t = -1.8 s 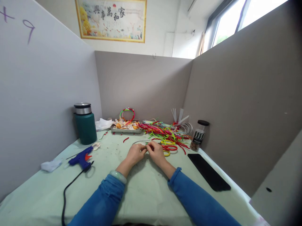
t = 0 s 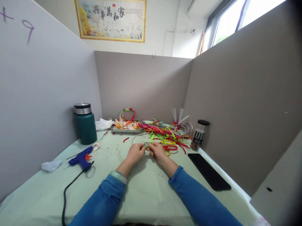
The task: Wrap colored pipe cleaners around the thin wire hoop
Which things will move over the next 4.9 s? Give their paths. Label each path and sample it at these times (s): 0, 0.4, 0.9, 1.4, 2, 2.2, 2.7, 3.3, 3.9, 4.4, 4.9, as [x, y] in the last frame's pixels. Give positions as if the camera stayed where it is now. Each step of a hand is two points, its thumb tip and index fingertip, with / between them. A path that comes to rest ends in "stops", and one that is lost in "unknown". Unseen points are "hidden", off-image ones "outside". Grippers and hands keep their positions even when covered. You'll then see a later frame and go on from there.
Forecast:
thin wire hoop: [139, 135] [139, 135] [139, 135] [139, 134] [139, 134] [139, 134] [141, 140] [141, 140] [140, 141] [140, 141] [138, 136]
left hand: [146, 146]/[145, 153] [146, 145]/[146, 145] [147, 145]/[150, 143] [147, 147]/[150, 146] [146, 148]/[149, 149] [146, 148]/[149, 150] [143, 145]/[146, 146] [144, 145]/[146, 145] [144, 148]/[147, 149] [144, 144]/[145, 147] [147, 147]/[148, 150]

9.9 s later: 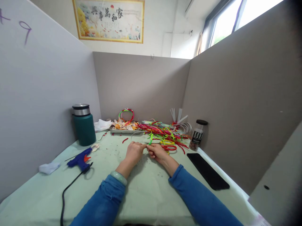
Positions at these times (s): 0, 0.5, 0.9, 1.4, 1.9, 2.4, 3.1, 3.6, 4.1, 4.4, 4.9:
thin wire hoop: [137, 134] [139, 141] [140, 141] [140, 141] [140, 141] [138, 141] [137, 141] [137, 141] [136, 140] [136, 140] [133, 141]
right hand: [146, 146]/[149, 149] [147, 143]/[148, 147] [147, 143]/[149, 148] [148, 143]/[149, 148] [148, 143]/[149, 148] [147, 144]/[149, 149] [147, 144]/[149, 148] [147, 144]/[149, 148] [147, 145]/[149, 149] [147, 145]/[149, 148] [156, 140]/[154, 141]

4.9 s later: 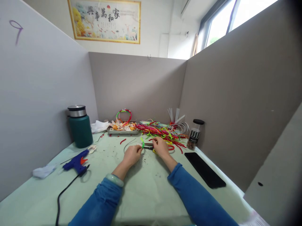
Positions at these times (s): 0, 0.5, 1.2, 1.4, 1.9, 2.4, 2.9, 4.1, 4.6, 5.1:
right hand: [154, 141]/[152, 141] [157, 141]/[160, 142] [143, 150]/[145, 150] [142, 151]/[143, 150] [149, 147]/[149, 147] [166, 138]/[167, 135] [151, 145]/[152, 145] [170, 137]/[170, 134] [147, 144]/[145, 139] [141, 150]/[140, 151]

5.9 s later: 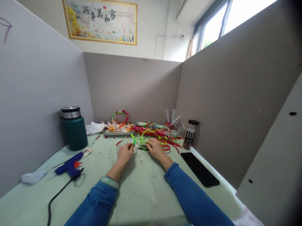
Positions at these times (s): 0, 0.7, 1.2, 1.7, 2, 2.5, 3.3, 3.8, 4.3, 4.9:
orange pipe cleaner: hidden hidden [154, 133] [141, 141] [141, 154] [144, 139] [149, 144] [153, 142] [157, 145] [146, 139]
left hand: [133, 146]/[135, 148] [134, 146]/[135, 147] [135, 148]/[136, 149] [133, 146]/[135, 149] [134, 148]/[135, 148] [139, 147]/[140, 148] [141, 150]/[141, 152] [140, 149]/[140, 152] [146, 154]/[146, 157] [140, 145]/[140, 149]
right hand: [146, 145]/[145, 145] [145, 145]/[144, 148] [160, 127]/[159, 128] [138, 149]/[136, 146] [142, 150]/[139, 144] [146, 141]/[142, 144] [155, 136]/[153, 138] [165, 133]/[163, 134] [168, 134]/[168, 133] [142, 141]/[142, 143]

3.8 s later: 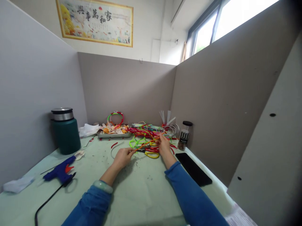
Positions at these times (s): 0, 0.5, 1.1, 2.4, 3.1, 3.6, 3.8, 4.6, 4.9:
thin wire hoop: [118, 146] [118, 146] [118, 146] [118, 146] [117, 146] [117, 145] [118, 143] [120, 143] [125, 144]
orange pipe cleaner: [149, 144] [152, 146] [141, 141] [141, 140] [144, 141] [140, 141] [146, 137] [157, 129] [141, 137]
left hand: [135, 151]/[135, 154] [142, 155]/[141, 159] [136, 147]/[136, 151] [136, 151]/[134, 156] [129, 147]/[130, 152] [127, 152]/[128, 153] [126, 148]/[127, 148] [130, 149]/[131, 152] [132, 151]/[133, 156]
right hand: [160, 134]/[158, 135] [163, 135]/[163, 134] [138, 143]/[137, 145] [137, 146]/[138, 150] [139, 144]/[141, 149] [135, 150]/[136, 154] [141, 143]/[140, 147] [145, 140]/[144, 143] [136, 149]/[136, 152]

